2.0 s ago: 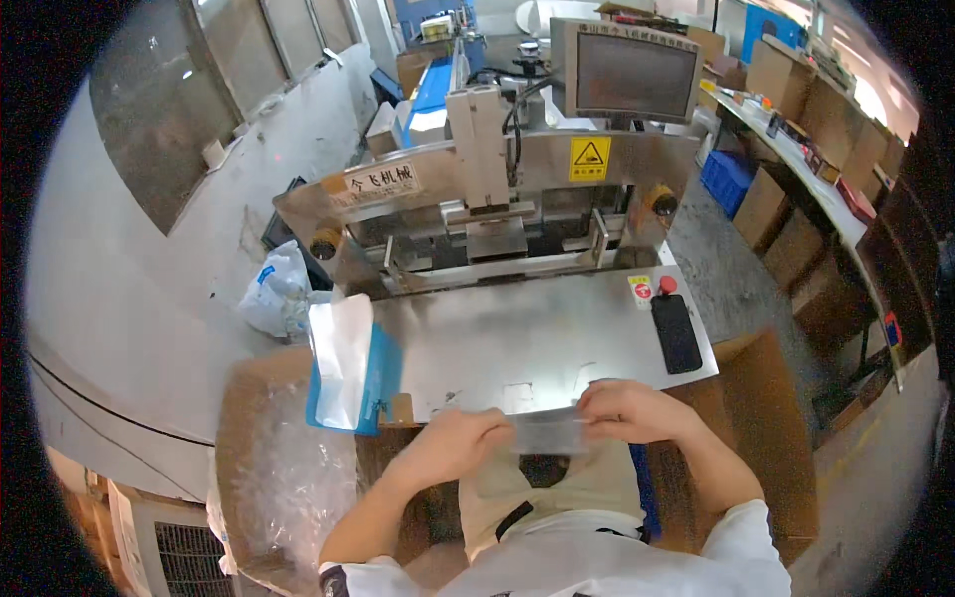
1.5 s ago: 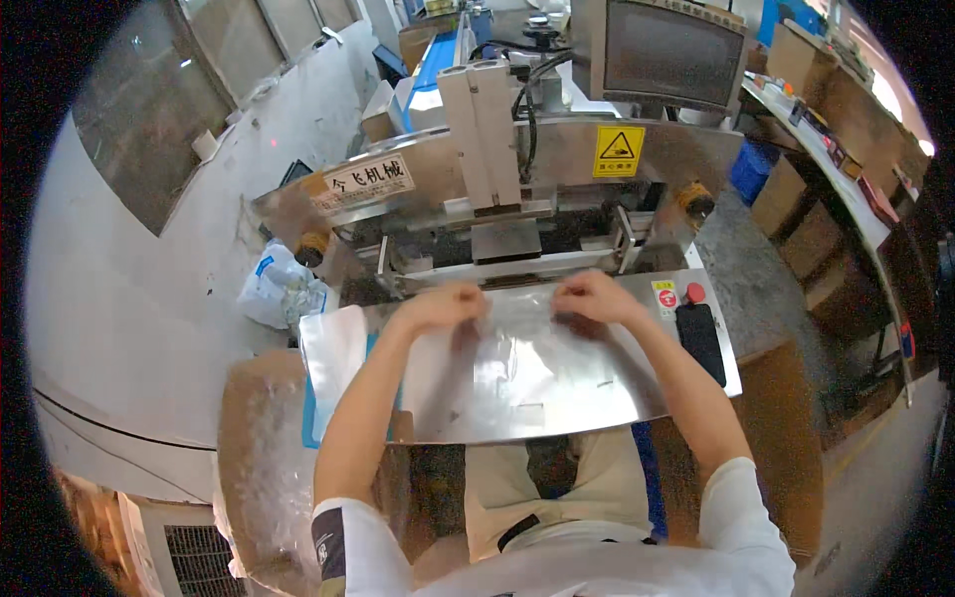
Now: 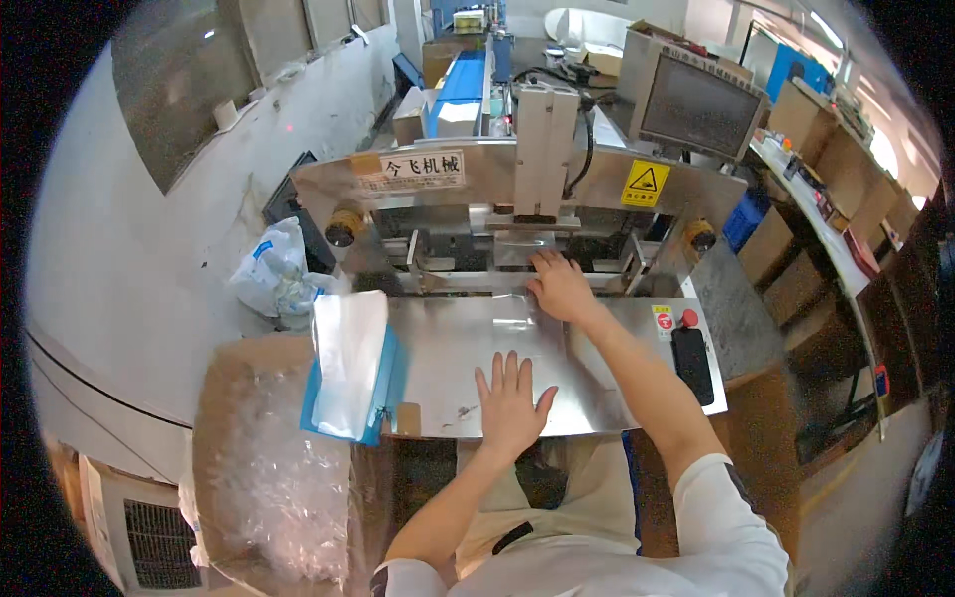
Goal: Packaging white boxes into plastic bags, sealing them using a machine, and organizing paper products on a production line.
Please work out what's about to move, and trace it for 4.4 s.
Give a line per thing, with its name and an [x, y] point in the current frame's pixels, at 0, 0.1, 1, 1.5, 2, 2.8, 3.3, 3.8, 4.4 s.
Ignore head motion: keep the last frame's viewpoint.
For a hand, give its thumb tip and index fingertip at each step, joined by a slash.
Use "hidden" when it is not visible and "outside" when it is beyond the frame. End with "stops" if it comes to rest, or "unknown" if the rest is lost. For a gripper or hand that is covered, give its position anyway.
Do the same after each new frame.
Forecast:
white napkin pack: hidden hidden [534, 309] [534, 309] [533, 309] [661, 375] [730, 441] [663, 420] hidden
left hand: [554, 391]/[528, 365] [555, 391]/[529, 364] [547, 386]/[503, 354] [541, 385]/[498, 354] [508, 301]/[482, 301] [557, 405]/[564, 355] [542, 381]/[535, 351] [544, 385]/[536, 353] [563, 303]/[543, 303]
right hand: [535, 283]/[539, 259] [536, 283]/[541, 258] [545, 260]/[550, 244] [595, 318]/[604, 283] [567, 321]/[573, 301] [655, 407]/[666, 342] [739, 441]/[730, 452] [675, 456]/[675, 455] [728, 453]/[732, 445]

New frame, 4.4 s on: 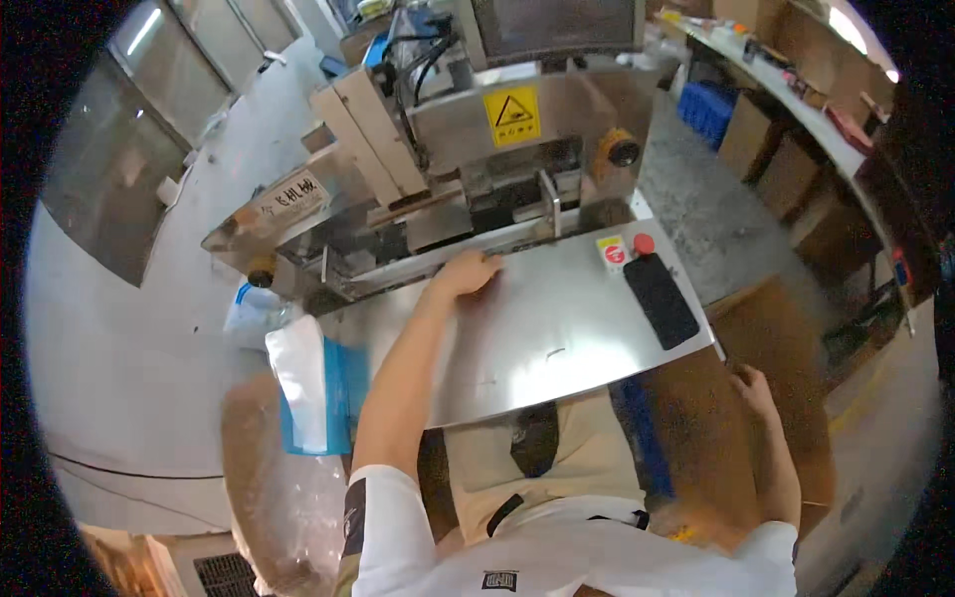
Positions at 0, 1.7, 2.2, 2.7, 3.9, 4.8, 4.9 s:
clear plastic bag: hidden [469, 429] [499, 447] [526, 459] [492, 423] [428, 276] [450, 266]
left hand: [495, 264]/[481, 267] [446, 453]/[447, 434] [474, 442]/[455, 414] [517, 447]/[518, 435] [455, 425]/[451, 421] [412, 261]/[399, 241] [460, 284]/[436, 259]
right hand: [734, 377]/[738, 366] [492, 399]/[481, 376] [525, 429]/[526, 423] [552, 434]/[554, 426] [547, 395]/[546, 392] [439, 265]/[434, 244] [463, 250]/[458, 225]

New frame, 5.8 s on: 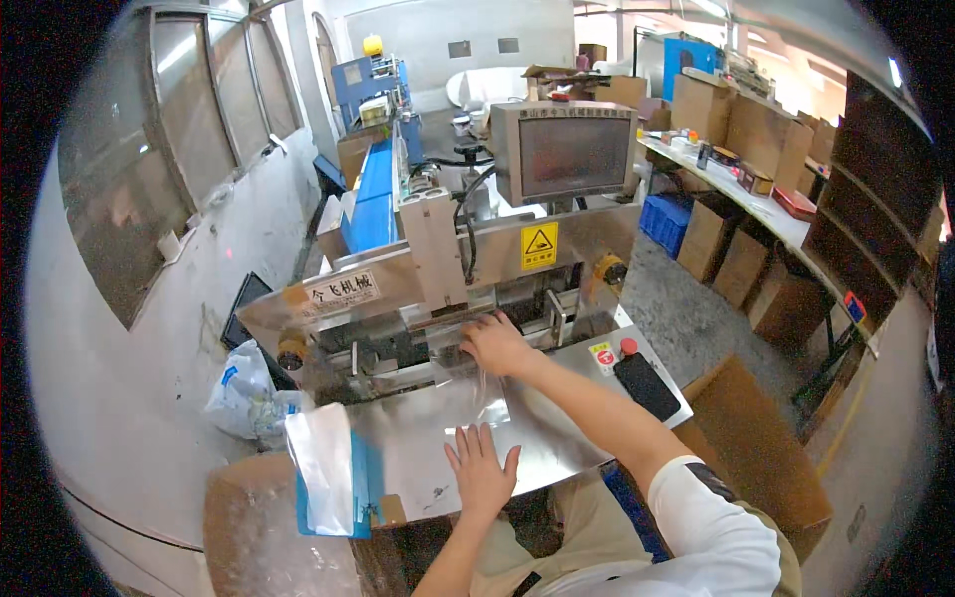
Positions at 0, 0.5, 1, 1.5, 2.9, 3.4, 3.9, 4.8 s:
white napkin pack: hidden [472, 385] [472, 385] [469, 386] [699, 475] [694, 474] hidden hidden
left hand: [520, 450]/[486, 427] [495, 440]/[446, 424] [488, 439]/[444, 424] [453, 382]/[450, 385] [510, 467]/[490, 442] [525, 466]/[506, 441] [489, 396]/[467, 389] [224, 532]/[211, 529]
right hand: [469, 348]/[473, 331] [477, 344]/[482, 331] [535, 388]/[534, 361] [494, 382]/[499, 368] [710, 473]/[719, 476] [708, 484]/[710, 488] [715, 448]/[717, 443] [702, 437]/[701, 427]

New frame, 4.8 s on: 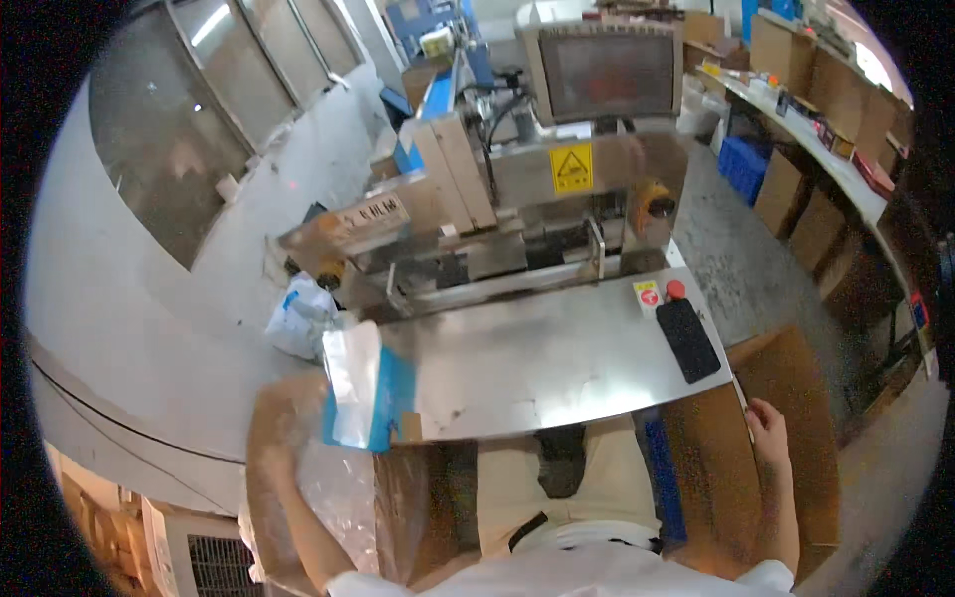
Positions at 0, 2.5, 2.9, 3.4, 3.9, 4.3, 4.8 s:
right hand: [733, 405]/[735, 393] outside unknown

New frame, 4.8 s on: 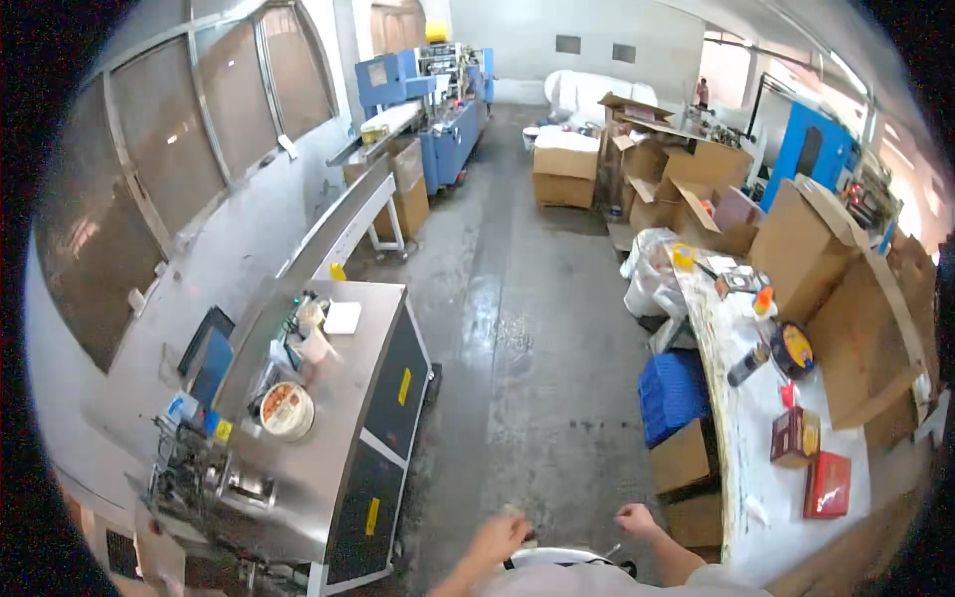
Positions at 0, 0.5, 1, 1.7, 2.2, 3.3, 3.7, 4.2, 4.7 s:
tape-wrapped cylindrical weight: hidden hidden [377, 132] [377, 132] [377, 132] [381, 114] [408, 113] [399, 116] [391, 124]
stack of white napkins: hidden hidden hidden hidden hidden [378, 112] [381, 116] [380, 122] [362, 150]
left hand: [532, 526]/[524, 522] [533, 300]/[529, 303] [493, 216]/[492, 223] [431, 143]/[431, 145] [369, 138]/[368, 144] [375, 133]/[375, 137] [384, 126]/[374, 132] [381, 133]/[373, 137] [357, 160]/[354, 164]
right hand: [619, 520]/[621, 516] [611, 434]/[618, 440] [527, 251]/[528, 255] [512, 219]/[514, 222] [462, 161]/[463, 163] [389, 116]/[378, 112] [411, 109]/[405, 116] [401, 113]/[393, 121] [392, 119]/[386, 127]

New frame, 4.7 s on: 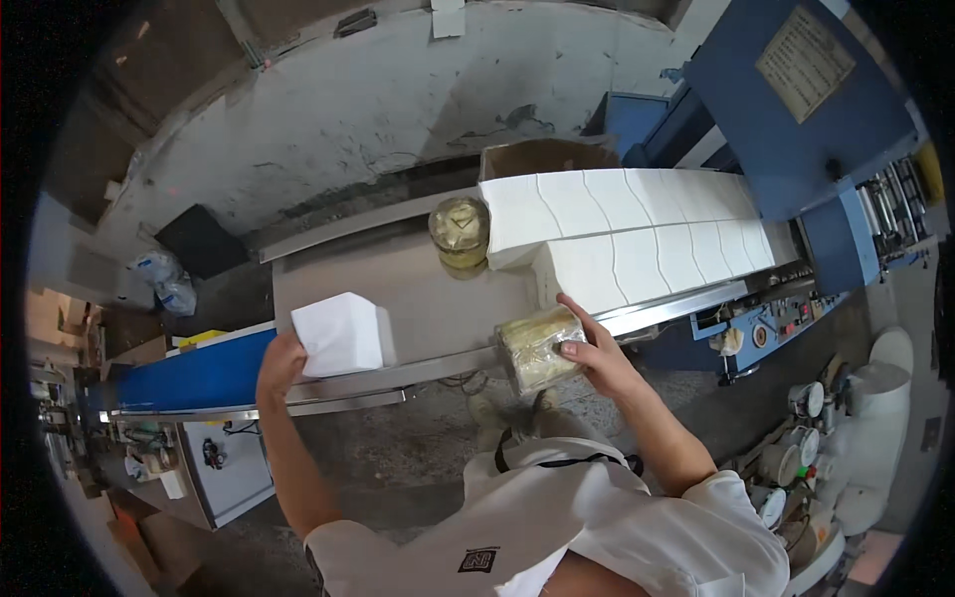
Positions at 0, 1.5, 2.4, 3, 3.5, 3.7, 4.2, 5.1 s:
tape-wrapped cylindrical weight: [542, 349] [600, 353] [694, 341] [656, 336] [659, 330] [671, 331] [725, 333] [692, 316]
stack of white napkins: [639, 266] [639, 266] [640, 256] [553, 286] [475, 304] stops
stack of white napkins: [677, 258] [677, 258] [677, 258] [677, 258] [677, 258] [677, 258] [680, 250] [562, 286]
left hand: [301, 350]/[307, 332] [396, 319]/[378, 291] [650, 269]/[600, 244] [516, 302]/[500, 275] [535, 321]/[526, 307] [617, 286]/[584, 275] [669, 270]/[639, 241] [620, 295]/[601, 286]
right hand: [567, 347]/[562, 301] [634, 344]/[605, 303] [721, 337]/[682, 305] [683, 330]/[645, 300] [689, 321]/[655, 302] [702, 325]/[665, 299] [747, 328]/[710, 305] [719, 309]/[690, 297]

